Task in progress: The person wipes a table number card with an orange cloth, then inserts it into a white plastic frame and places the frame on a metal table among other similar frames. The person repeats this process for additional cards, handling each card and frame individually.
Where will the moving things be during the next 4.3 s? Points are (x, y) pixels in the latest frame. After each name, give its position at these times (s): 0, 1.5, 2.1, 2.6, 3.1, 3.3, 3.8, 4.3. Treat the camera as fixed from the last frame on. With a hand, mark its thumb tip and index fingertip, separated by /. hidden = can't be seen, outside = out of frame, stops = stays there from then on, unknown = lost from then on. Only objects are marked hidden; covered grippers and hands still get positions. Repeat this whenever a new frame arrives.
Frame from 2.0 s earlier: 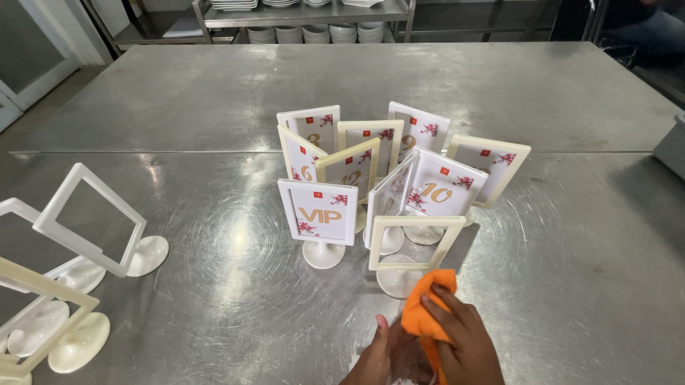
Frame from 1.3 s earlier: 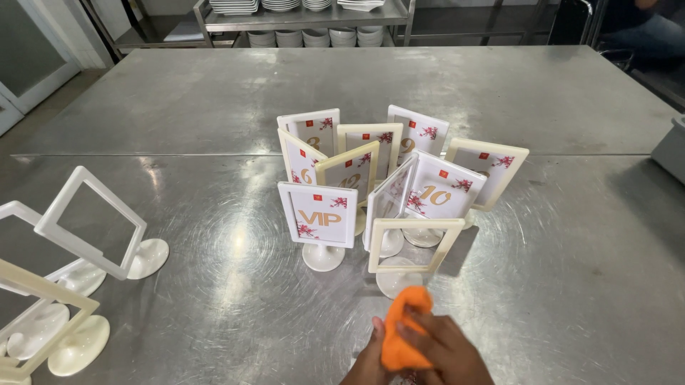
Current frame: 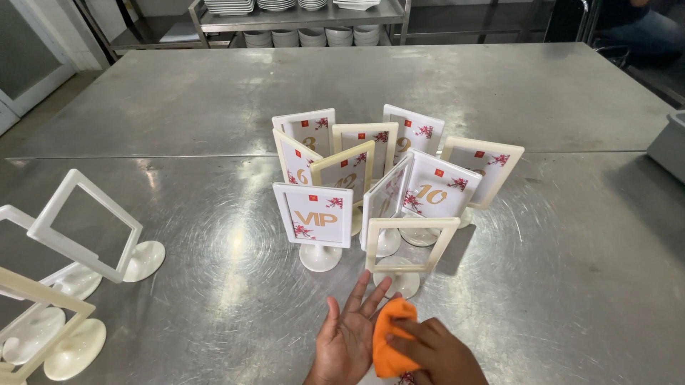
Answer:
orange cloth: (394, 338) (482, 318) (482, 318) (469, 303) (389, 360) (410, 322) (390, 336) (398, 330)
clear plastic sheet: (362, 326) (397, 330) (386, 329) (372, 327) (378, 332) (381, 335) (375, 336) (383, 336)
left hand: (331, 298)/(371, 272) (375, 313)/(394, 296) (362, 324)/(377, 282) (327, 305)/(378, 279) (340, 308)/(389, 284) (349, 308)/(398, 288) (342, 305)/(392, 285) (353, 309)/(405, 294)
right hand: (407, 368)/(387, 342) (435, 326)/(428, 301) (471, 310)/(461, 307) (474, 324)/(458, 295) (408, 365)/(384, 339) (431, 345)/(407, 310) (393, 353)/(382, 323) (400, 363)/(393, 328)

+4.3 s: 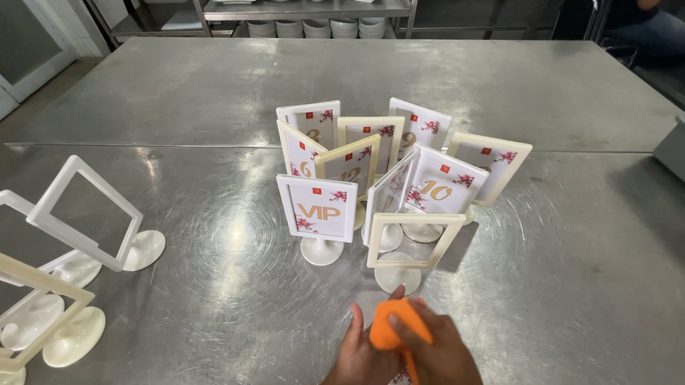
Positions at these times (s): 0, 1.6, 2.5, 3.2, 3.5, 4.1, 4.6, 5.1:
orange cloth: (399, 326) (420, 310) (393, 323) (406, 314) (373, 345) (375, 344) (368, 350) (391, 333)
clear plastic sheet: (383, 332) (401, 337) (377, 329) (373, 325) (363, 318) (376, 327) (381, 329) (390, 336)
left hand: (354, 304)/(406, 291) (377, 315)/(418, 306) (347, 298)/(395, 281) (342, 294)/(390, 278) (331, 291)/(377, 270) (346, 297)/(396, 283) (350, 299)/(401, 286) (366, 309)/(417, 308)
right hand: (400, 359)/(393, 324) (428, 336)/(419, 307) (405, 349)/(390, 323) (414, 337)/(398, 314) (388, 372)/(367, 353) (384, 380)/(372, 354) (368, 374)/(370, 350) (401, 359)/(390, 333)

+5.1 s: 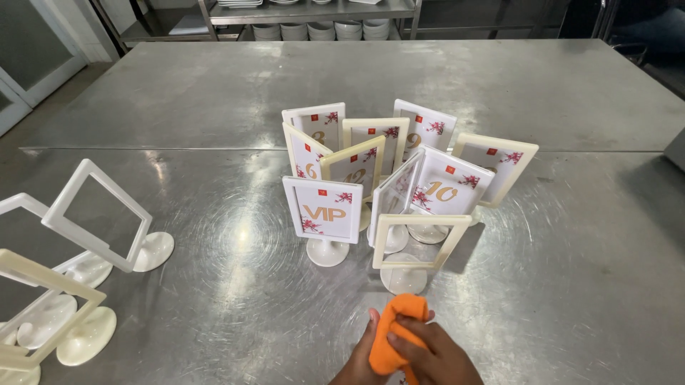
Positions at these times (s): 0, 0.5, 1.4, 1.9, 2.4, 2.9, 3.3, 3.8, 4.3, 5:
orange cloth: (396, 334) (422, 311) (400, 321) (377, 341) (371, 346) (379, 346) (456, 301) (455, 321) stops
clear plastic sheet: (395, 337) (403, 336) (385, 328) (380, 323) (380, 323) (387, 324) (391, 328) (423, 334) (422, 322) (422, 319)
left hand: (370, 310)/(422, 309) (375, 314)/(425, 307) (355, 302)/(392, 280) (350, 299)/(387, 276) (351, 300)/(388, 276) (364, 302)/(389, 279) (391, 316)/(403, 287) (409, 330)/(418, 328) (389, 314)/(398, 313) (389, 309)/(393, 305)
right hand: (406, 360)/(394, 334) (434, 334)/(418, 312) (417, 342)/(400, 320) (387, 366)/(381, 351) (387, 384)/(375, 362) (393, 376)/(380, 354) (462, 315)/(454, 294) (441, 319)/(436, 310) (464, 311)/(452, 302) (461, 306)/(452, 299)

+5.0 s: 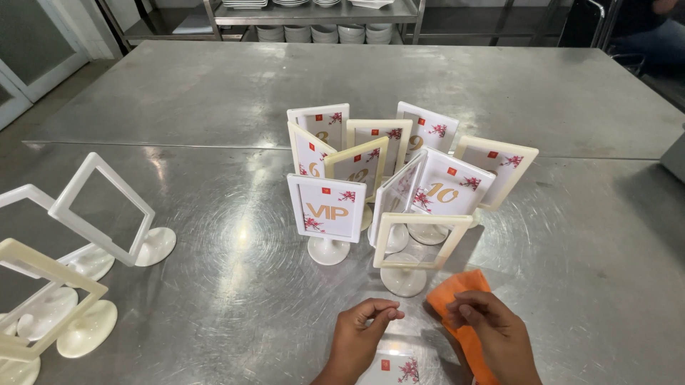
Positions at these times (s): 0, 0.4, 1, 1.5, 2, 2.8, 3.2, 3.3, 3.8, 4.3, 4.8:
clear plastic sheet: (426, 321) (449, 312) (481, 301) (501, 306) (482, 302) (490, 286) (473, 276) (473, 278) (453, 282) (432, 293) (406, 296)
cream plastic frame stand: (420, 242) (420, 242) (415, 270) (383, 287) (378, 288) (388, 290) (386, 288) (387, 287) (389, 289) (391, 295) (398, 297)
left hand: (393, 310)/(397, 306) (377, 290)/(363, 262) (362, 281)/(370, 268) (322, 289)/(332, 275) (323, 294)/(330, 279) (328, 296)/(337, 283) (331, 295)/(342, 289) (333, 295)/(344, 290) (343, 299)/(346, 290) (348, 303)/(350, 294) (358, 304)/(361, 303)
right hand: (465, 309)/(456, 301) (492, 296)/(485, 292) (498, 302)/(493, 298) (495, 311)/(497, 290) (451, 306)/(456, 285) (480, 290)/(501, 266) (481, 285)/(499, 265) (488, 279)/(492, 273) (477, 284)/(473, 281) (477, 294)/(473, 289) (428, 308)/(431, 272)

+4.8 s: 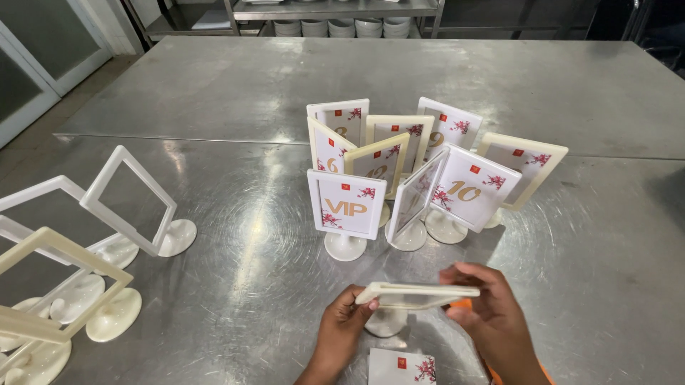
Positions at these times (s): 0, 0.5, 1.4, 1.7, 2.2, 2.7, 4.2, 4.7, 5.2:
orange cloth: (471, 318) (471, 318) (471, 318) (471, 318) (471, 318) (471, 318) (422, 317) (402, 331) (393, 332)
clear plastic sheet: (425, 294) (414, 295) (393, 232) (389, 227) stops
cream plastic frame stand: (417, 295) (413, 295) (393, 232) (389, 227) stops
number 7 card: (402, 368) (402, 368) (402, 368) (402, 368) (407, 365) (414, 342) hidden (408, 314) (393, 305)
left hand: (376, 301)/(379, 300) (377, 305)/(379, 307) (374, 292)/(351, 255) (379, 301)/(352, 255) (388, 366)/(390, 346) (402, 323)/(436, 334) (412, 337)/(443, 297) (364, 305)/(418, 316) (361, 302)/(422, 307)
right hand: (448, 307)/(451, 271) (420, 304)/(418, 303) (416, 282)/(424, 250) (415, 293)/(423, 260) (427, 372)/(426, 350) (453, 317)/(449, 307) (440, 343)/(426, 314) (420, 356)/(405, 331) (408, 363)/(394, 338)

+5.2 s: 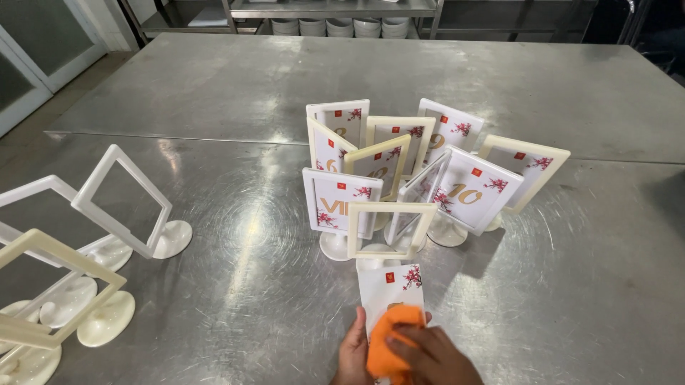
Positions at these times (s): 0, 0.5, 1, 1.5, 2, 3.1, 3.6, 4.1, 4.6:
orange cloth: (394, 341) (392, 345) (405, 336) (411, 327) (436, 315) (413, 325) (400, 340) (466, 302) (483, 306)
number 7 card: (392, 310) (385, 306) (382, 313) (399, 324) (411, 337) (397, 324) (382, 309) (388, 305) (422, 294)
left hand: (359, 306)/(421, 311) (360, 301)/(415, 303) (355, 300)/(406, 298) (359, 306)/(411, 301) (387, 320)/(432, 316) (381, 311)/(419, 308) (362, 298)/(404, 295) (383, 303)/(385, 292) (401, 317)/(369, 279)
right hand: (406, 368)/(392, 343) (408, 372)/(388, 347) (415, 362)/(400, 337) (421, 356)/(407, 326) (442, 338)/(432, 307) (421, 354)/(408, 325) (413, 363)/(399, 339) (467, 313)/(465, 288) (450, 326)/(450, 319)

